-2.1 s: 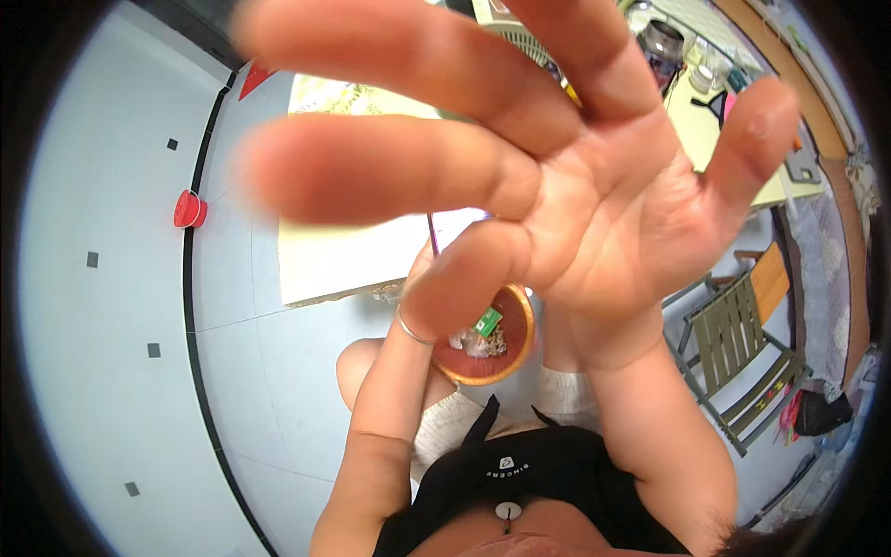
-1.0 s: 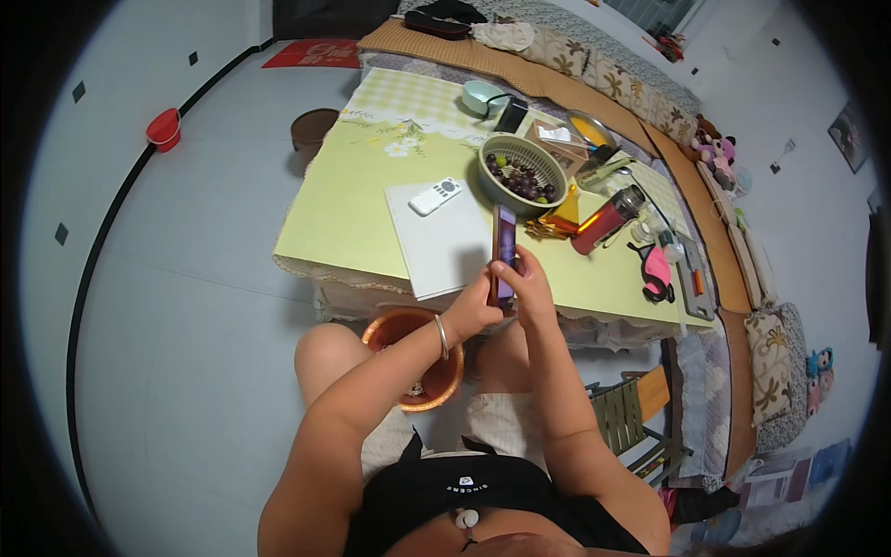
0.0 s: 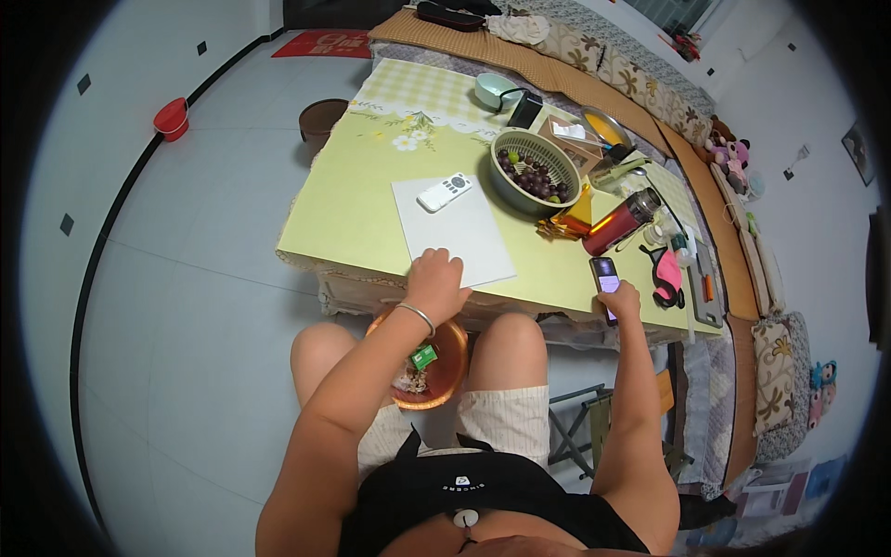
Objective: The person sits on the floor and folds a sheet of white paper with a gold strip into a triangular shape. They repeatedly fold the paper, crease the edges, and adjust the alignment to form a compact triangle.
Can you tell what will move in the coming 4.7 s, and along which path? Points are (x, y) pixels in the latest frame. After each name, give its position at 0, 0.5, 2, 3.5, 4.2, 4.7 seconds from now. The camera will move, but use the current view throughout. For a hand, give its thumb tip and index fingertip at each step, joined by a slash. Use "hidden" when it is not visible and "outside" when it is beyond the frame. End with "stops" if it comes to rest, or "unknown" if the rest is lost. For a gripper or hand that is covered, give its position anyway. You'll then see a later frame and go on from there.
gold foil sheet with white back: (452, 234) (449, 233) (446, 231) (450, 227) (454, 216) (449, 222)
left hand: (466, 291)/(454, 273) (451, 294)/(435, 267) (409, 291)/(413, 281) (414, 280)/(415, 278) (415, 261)/(412, 262) (400, 249)/(393, 239)
right hand: (600, 298)/(615, 293) (485, 235)/(481, 206) (475, 266)/(471, 236) (470, 294)/(460, 252) (473, 271)/(467, 258) (481, 238)/(482, 241)

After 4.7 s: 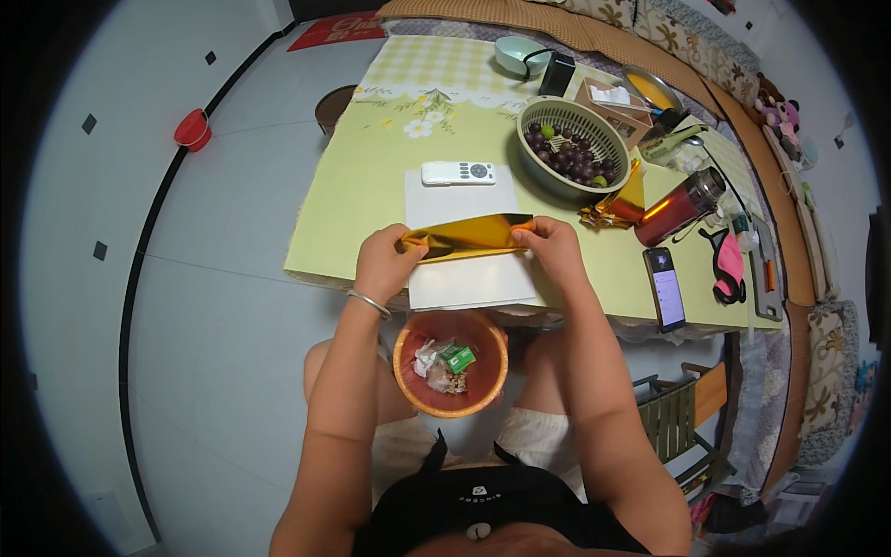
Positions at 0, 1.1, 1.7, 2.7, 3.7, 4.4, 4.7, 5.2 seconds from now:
left hand: (421, 252)/(412, 241) (414, 236)/(413, 225) (415, 236)/(414, 224) (467, 295)/(452, 231) (413, 215)/(413, 205) (407, 202)/(404, 204) (402, 200)/(402, 202) (412, 219)/(414, 219)
right hand: (514, 233)/(516, 236) (506, 212)/(519, 212) (506, 213)/(517, 215) (457, 276)/(475, 225) (511, 221)/(511, 206) (510, 221)/(511, 204) (512, 219)/(517, 199) (518, 208)/(515, 214)

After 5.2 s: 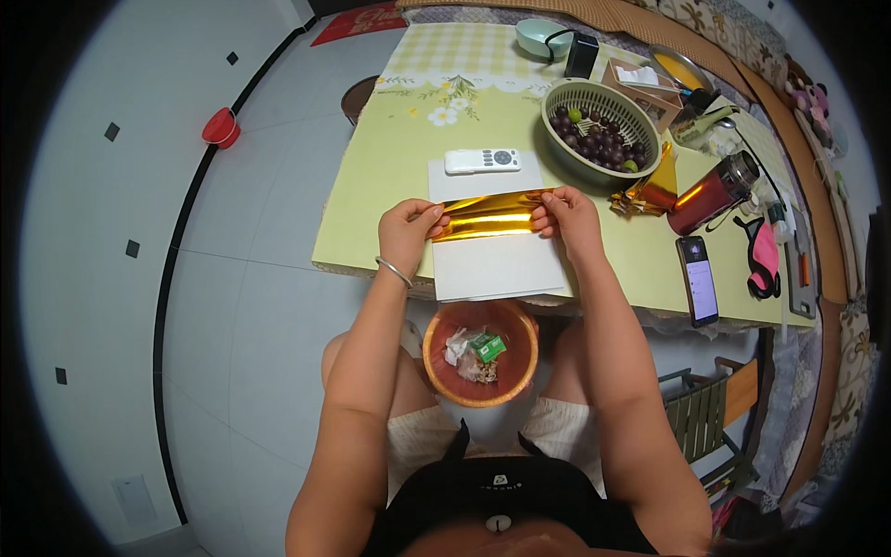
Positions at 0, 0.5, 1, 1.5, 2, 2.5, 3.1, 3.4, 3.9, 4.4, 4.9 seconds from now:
left hand: (437, 209)/(439, 208) (438, 217)/(432, 228) (441, 229)/(424, 237) (443, 234)/(426, 240) (444, 237)/(429, 240) (461, 234)/(479, 218) (488, 259)/(492, 223) (501, 284)/(469, 221) (478, 268)/(428, 216) (500, 260)/(491, 233) (511, 247)/(501, 235)
right hand: (545, 194)/(542, 200) (545, 203)/(546, 210) (545, 214)/(548, 224) (547, 222)/(553, 230) (548, 226)/(555, 230) (547, 221)/(545, 212) (480, 281)/(489, 223) (492, 276)/(505, 217) unknown

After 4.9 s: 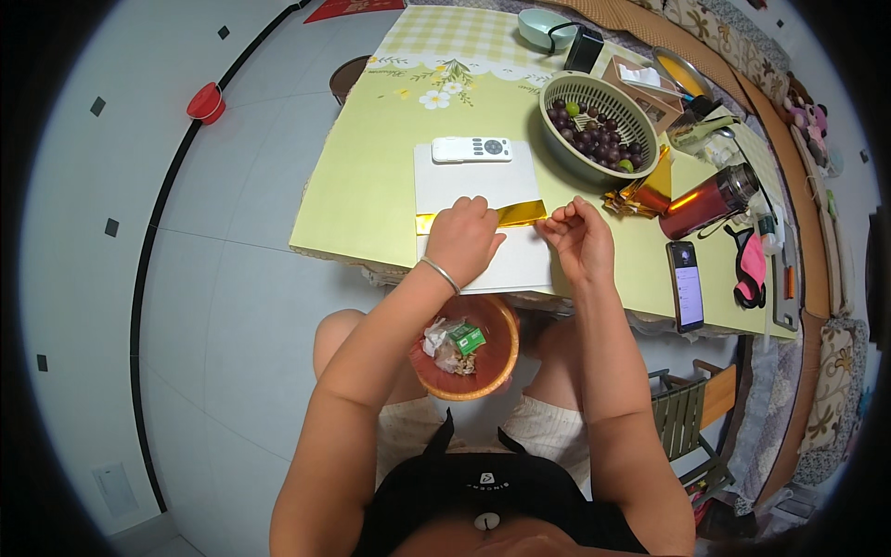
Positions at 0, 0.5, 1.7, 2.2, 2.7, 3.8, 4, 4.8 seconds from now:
gold foil sheet with white back: (490, 203) (493, 204) (483, 197) (455, 220) (440, 245) (470, 240) (473, 247) (479, 241)
white remote control: (471, 149) (471, 149) (471, 149) (469, 191) (487, 165) stops
left hand: (499, 240)/(489, 227) (499, 237)/(489, 229) (462, 213)/(467, 210) (425, 212)/(435, 205) (396, 213)/(415, 203) (455, 288)/(461, 257) (462, 300)/(465, 281) (450, 256)/(444, 252)
right hand: (577, 201)/(569, 210) (582, 202)/(577, 209) (522, 211)/(521, 184) (507, 253)/(483, 217) (516, 225)/(490, 193) (522, 288)/(508, 268) (517, 297)/(511, 284) (518, 243)/(519, 239)

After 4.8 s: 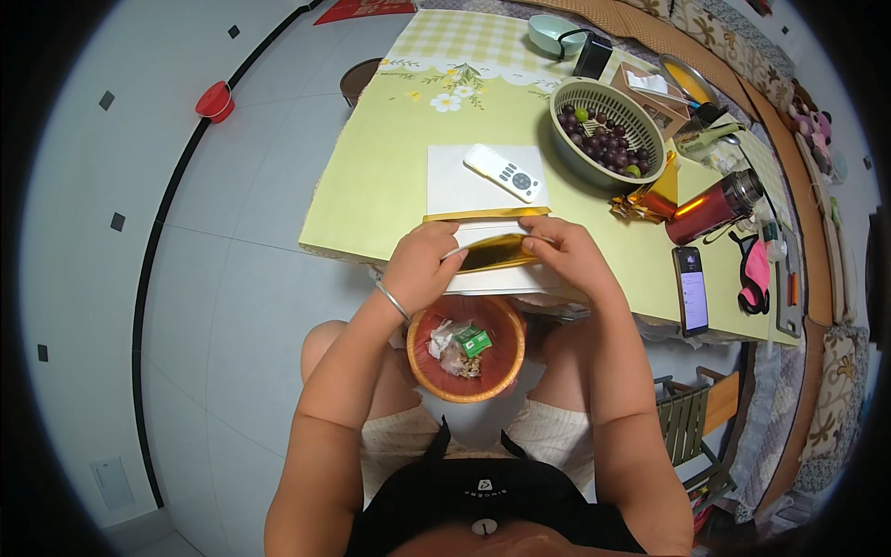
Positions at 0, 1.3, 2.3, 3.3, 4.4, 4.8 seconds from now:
gold foil sheet with white back: (489, 242) (491, 233) (487, 234) (481, 225) stops
left hand: (459, 256)/(453, 253) (511, 285)/(491, 222) (516, 294)/(497, 230) (468, 255)/(442, 198) (486, 247)/(478, 252) (486, 250)/(478, 255)
right hand: (526, 245)/(528, 242) (534, 213)/(544, 218) (532, 207)/(544, 193) (490, 264)/(527, 214) (519, 233)/(531, 227) (499, 289)/(506, 245)

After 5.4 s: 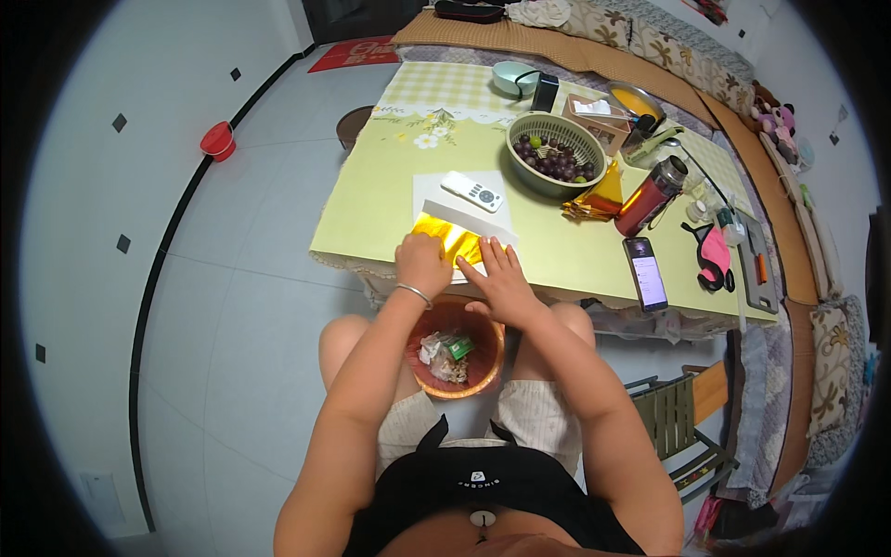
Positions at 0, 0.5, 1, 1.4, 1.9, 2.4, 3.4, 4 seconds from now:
gold foil sheet with white back: (462, 234) (455, 251) (459, 245) (460, 248) (457, 248) (455, 249) (469, 257) (469, 253)
left hand: (440, 256)/(437, 257) (417, 269)/(425, 260) (444, 252)/(441, 241) (443, 248)/(438, 233) (441, 246)/(437, 233) (437, 265)/(435, 262) (472, 285)/(460, 243) (465, 322)/(479, 268)
right hand: (470, 304)/(462, 257) (484, 288)/(473, 270) (463, 265)/(475, 265) (465, 263)/(475, 266) (465, 262)/(460, 243) (463, 264)/(458, 244) (483, 253)/(478, 229) (483, 267)/(485, 225)

